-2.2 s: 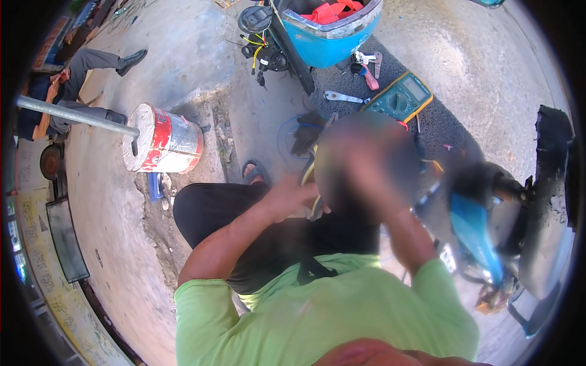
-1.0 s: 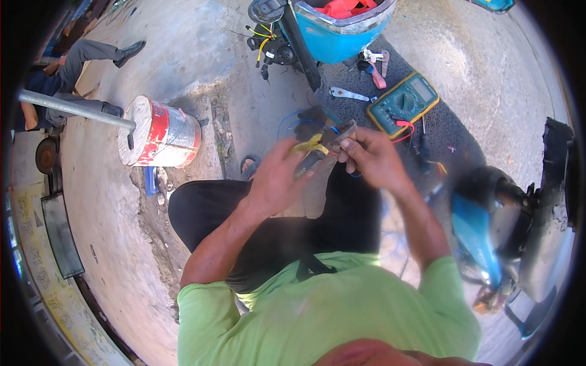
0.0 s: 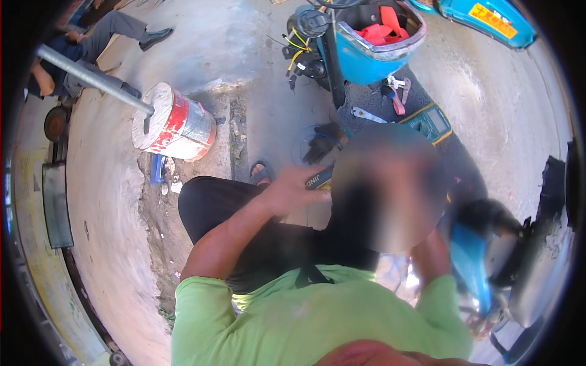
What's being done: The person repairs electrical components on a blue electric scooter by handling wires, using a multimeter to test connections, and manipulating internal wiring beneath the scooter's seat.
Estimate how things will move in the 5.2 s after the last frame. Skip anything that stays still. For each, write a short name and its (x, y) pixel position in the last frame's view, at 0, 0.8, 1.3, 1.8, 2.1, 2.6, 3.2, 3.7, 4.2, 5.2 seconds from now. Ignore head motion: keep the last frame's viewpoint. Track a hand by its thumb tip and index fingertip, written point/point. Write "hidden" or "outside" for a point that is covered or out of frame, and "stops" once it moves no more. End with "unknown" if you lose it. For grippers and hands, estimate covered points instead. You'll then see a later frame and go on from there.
yellow-handled pliers: (321, 178) (247, 139) (227, 117) (260, 134) (260, 134) (260, 134) (260, 134) (260, 134) (260, 134) hidden
long blue wire: (307, 142) (381, 164) (366, 155) (341, 180) (338, 177) (359, 100) (398, 7) outside outside outside
left hand: (327, 197)/(330, 184) (260, 144)/(262, 146) (241, 122)/(237, 125) (336, 188)/(343, 173) (316, 178)/(312, 180) (322, 68)/(317, 97) outside (351, 32)/outside (334, 47)/outside (294, 54)/(300, 27)
right hand: (371, 165)/(365, 170) (397, 169)/(387, 167) (379, 182)/(372, 181) (351, 185)/(346, 185) (358, 182)/(354, 183) (408, 129)/(404, 131) (481, 45)/(476, 50) outside outside outside

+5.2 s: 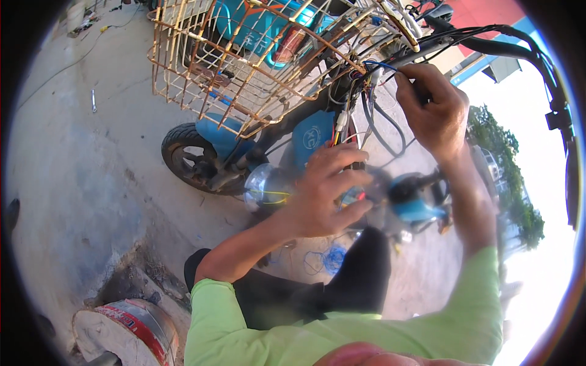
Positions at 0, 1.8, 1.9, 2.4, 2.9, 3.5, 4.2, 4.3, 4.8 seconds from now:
long blue wire: (385, 66) (376, 58) (390, 56) (398, 58) (396, 54) (379, 152) (381, 128) (375, 131) (259, 159)
left hand: (361, 204)/(367, 181) (305, 82)/(319, 70) (302, 79)/(316, 68) (327, 80)/(329, 78) (362, 101)/(344, 80) (353, 96)/(341, 81) (313, 115)/(313, 113) (309, 132)/(309, 129) (205, 237)/(204, 232)
right hand: (402, 78)/(405, 71) (388, 73)/(393, 70) (396, 69)/(400, 67) (413, 78)/(412, 65) (407, 77)/(406, 60) (377, 85)/(373, 75) (379, 230)/(374, 205) (363, 251)/(359, 238) (403, 206)/(398, 202)

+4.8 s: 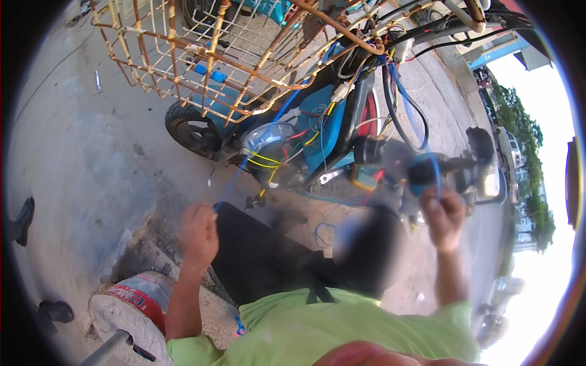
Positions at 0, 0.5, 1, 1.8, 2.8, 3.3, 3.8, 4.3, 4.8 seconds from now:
long blue wire: (261, 137) (246, 135) (247, 141) (204, 158) (253, 170) (261, 177) (274, 209) (255, 225) (216, 183)
scooter headlight assembly with wires: (273, 152) (273, 152) (273, 152) (273, 152) (256, 156) (268, 168) (411, 157) (381, 181) (381, 161)
left hand: (208, 217)/(207, 212) (172, 247)/(168, 243) (200, 191)/(194, 182) (169, 210)/(175, 209) (177, 222)/(183, 220) (175, 221)/(184, 222) (180, 205)/(188, 204) (187, 208)/(194, 202) (162, 216)/(172, 209)
right hand: (423, 203)/(417, 197) (376, 224)/(373, 221) (431, 196)/(412, 194) (460, 162)/(456, 159) (277, 179)/(268, 163) (301, 178)/(299, 173) (418, 166)/(414, 160) (375, 172)/(354, 156) (358, 138)/(354, 137)

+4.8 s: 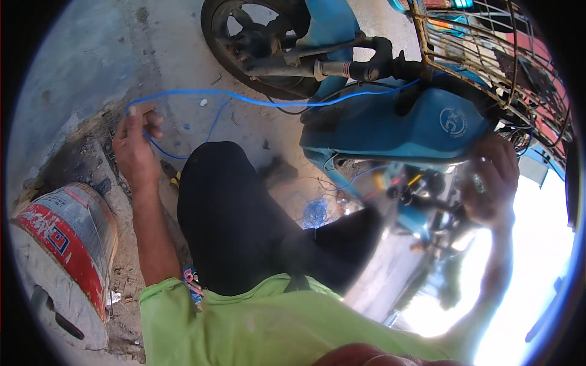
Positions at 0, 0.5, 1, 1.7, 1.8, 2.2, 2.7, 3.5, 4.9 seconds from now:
long blue wire: (238, 96) (264, 96) (351, 215) (429, 209) (391, 160) (381, 167) (417, 183) (526, 166) (504, 138)
scooter headlight assembly with wires: (451, 188) (437, 200) (425, 183) stops
left hand: (134, 109)/(153, 104) (244, 169)/(244, 152) (308, 216)/(315, 205) (403, 234)/(408, 224) (409, 236)/(421, 223) (378, 223)/(397, 201) (376, 169)/(372, 171) (456, 120)/(446, 120) (455, 121)/(455, 112)
right hand: (466, 164)/(473, 166) (454, 209)/(452, 185) (403, 228)/(396, 204) (450, 248)/(464, 207) (429, 240)/(432, 209) (464, 203)/(460, 201) (467, 214)/(469, 204) (533, 211)/(540, 210) (522, 162)/(524, 156)

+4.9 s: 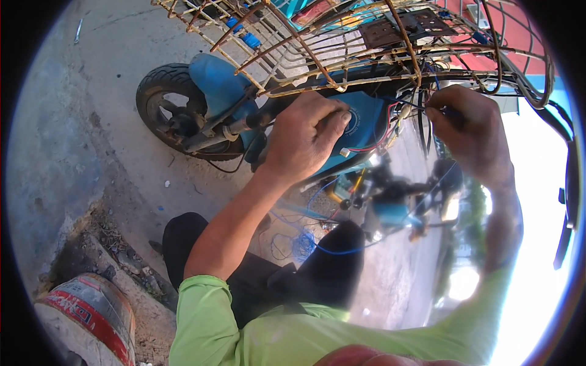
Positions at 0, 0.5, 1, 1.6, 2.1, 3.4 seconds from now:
long blue wire: (403, 102) (303, 107) (310, 108) (333, 105) (321, 234) (381, 193)
left hand: (345, 117)/(344, 109) (300, 119)/(298, 121) (307, 128)/(309, 118) (315, 121)/(315, 112) (331, 129)/(336, 126) (317, 129)/(320, 116)
right hand: (437, 111)/(437, 103) (407, 99)/(408, 93) (420, 102)/(401, 87) (422, 87)/(430, 88) (418, 92)/(413, 80) (399, 97)/(393, 87)

